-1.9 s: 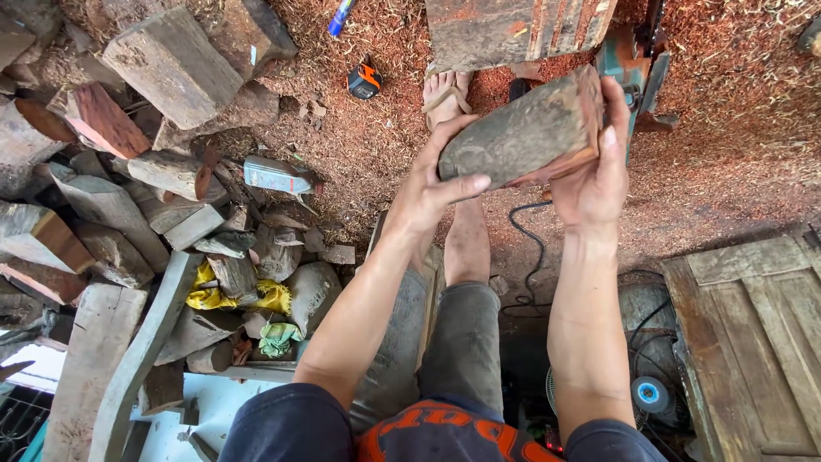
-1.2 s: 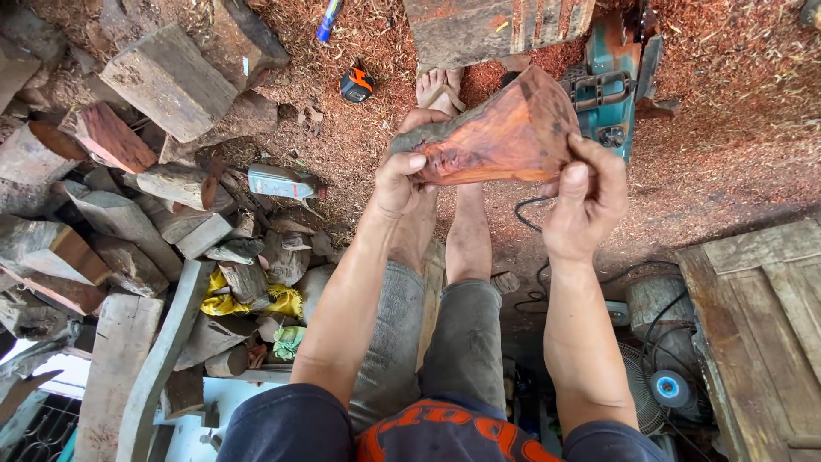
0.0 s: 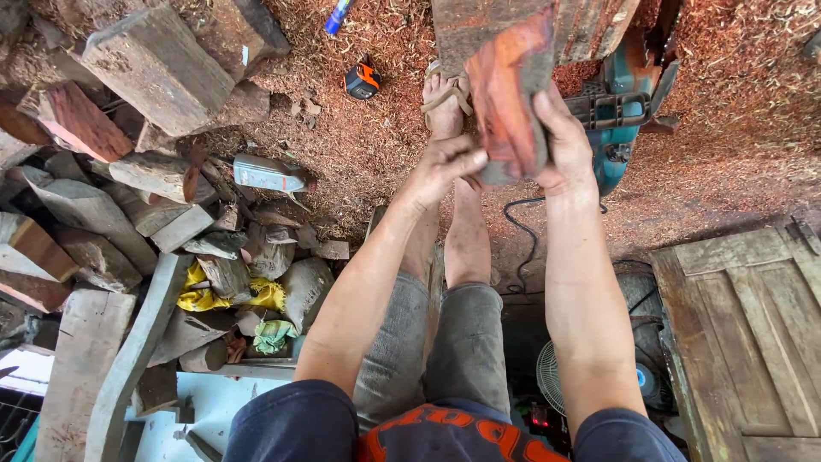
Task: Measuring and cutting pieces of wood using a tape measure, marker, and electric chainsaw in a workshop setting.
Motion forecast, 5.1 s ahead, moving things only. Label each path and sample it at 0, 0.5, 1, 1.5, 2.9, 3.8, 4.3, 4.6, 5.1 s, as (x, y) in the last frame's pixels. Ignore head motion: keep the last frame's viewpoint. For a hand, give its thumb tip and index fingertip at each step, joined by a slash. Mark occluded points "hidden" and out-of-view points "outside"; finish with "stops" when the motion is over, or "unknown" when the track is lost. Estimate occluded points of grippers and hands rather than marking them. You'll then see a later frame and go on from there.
reddish wood block with gray bark: (512, 98) (537, 66) (517, 54) (549, 70) (623, 58) (610, 106) (603, 95) (620, 90) (583, 70)
orange and black tape measure: (363, 81) (364, 76) (363, 74) (369, 88) (360, 100) stops
left hand: (479, 152)/(489, 146) (384, 97)/(346, 61) (380, 89)/(341, 60) (381, 105)/(357, 75) (583, 115)/(618, 32) (544, 140)/(563, 84) (559, 121)/(561, 69) (539, 125)/(602, 37) (521, 141)/(499, 94)
right hand: (545, 93)/(522, 70) (503, 112)/(584, 44) (512, 100)/(588, 26) (584, 96)/(566, 65) (513, 152)/(563, 120) (690, 115)/(703, 77) (678, 101)/(678, 65) (711, 107)/(738, 40) (571, 139)/(610, 69)

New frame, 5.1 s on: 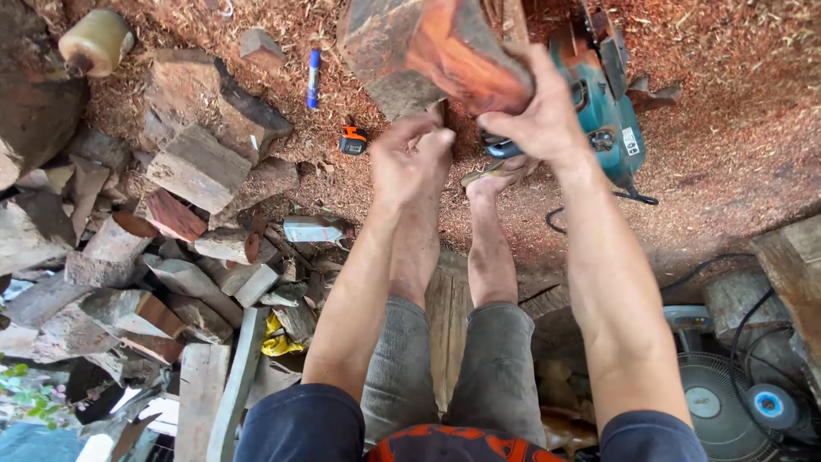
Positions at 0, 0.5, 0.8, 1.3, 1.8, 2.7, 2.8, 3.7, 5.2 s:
reddish wood block with gray bark: (468, 58) (486, 56) (483, 57) (486, 68) (496, 59) (477, 55) (475, 54) (490, 69) (476, 57)
orange and black tape measure: (353, 141) (353, 141) (353, 141) (353, 141) (353, 141) (353, 141) (353, 141) (349, 139) (402, 109)
left hand: (447, 137)/(423, 102) (438, 111)/(412, 65) (406, 76)/(425, 68) (433, 128)/(419, 77) (445, 124)/(433, 92) (418, 62)/(413, 51) (418, 67)/(411, 52) (371, 142)/(336, 136) (424, 127)/(397, 79)
right hand: (482, 122)/(497, 48) (522, 68)/(527, 5) (533, 45)/(543, 2) (530, 84)/outside (561, 53)/outside (535, 1)/outside (535, 6)/outside (516, 55)/(550, 11) (520, 57)/(535, 39)

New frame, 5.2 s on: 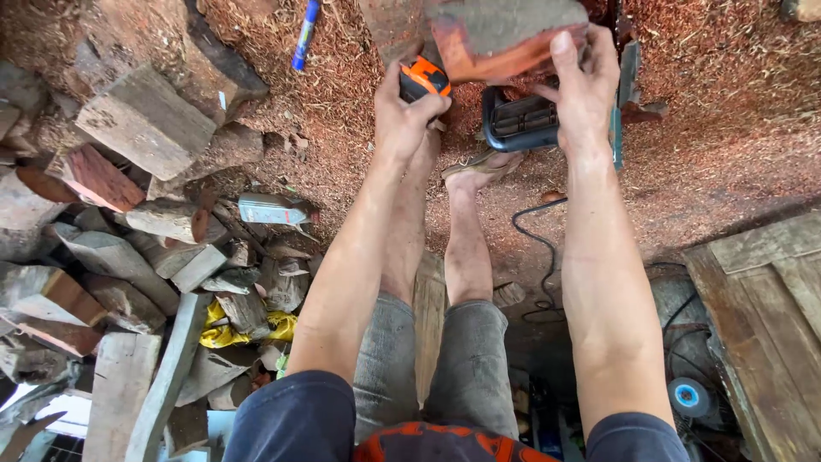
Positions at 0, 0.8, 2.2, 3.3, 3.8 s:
reddish wood block with gray bark: (509, 36) (513, 52) (496, 56) stops
orange and black tape measure: (423, 81) (445, 142) (378, 150) (362, 124) (325, 131)
left hand: (444, 104)/(418, 47) (466, 163)/(435, 114) (388, 126)/(382, 128) (380, 101)/(369, 104) (332, 103)/(310, 81)
right hand: (562, 42)/(572, 28) (552, 53)/(588, 13) (557, 70)/(554, 73) (540, 70)/(557, 49) (570, 67)/(603, 31)

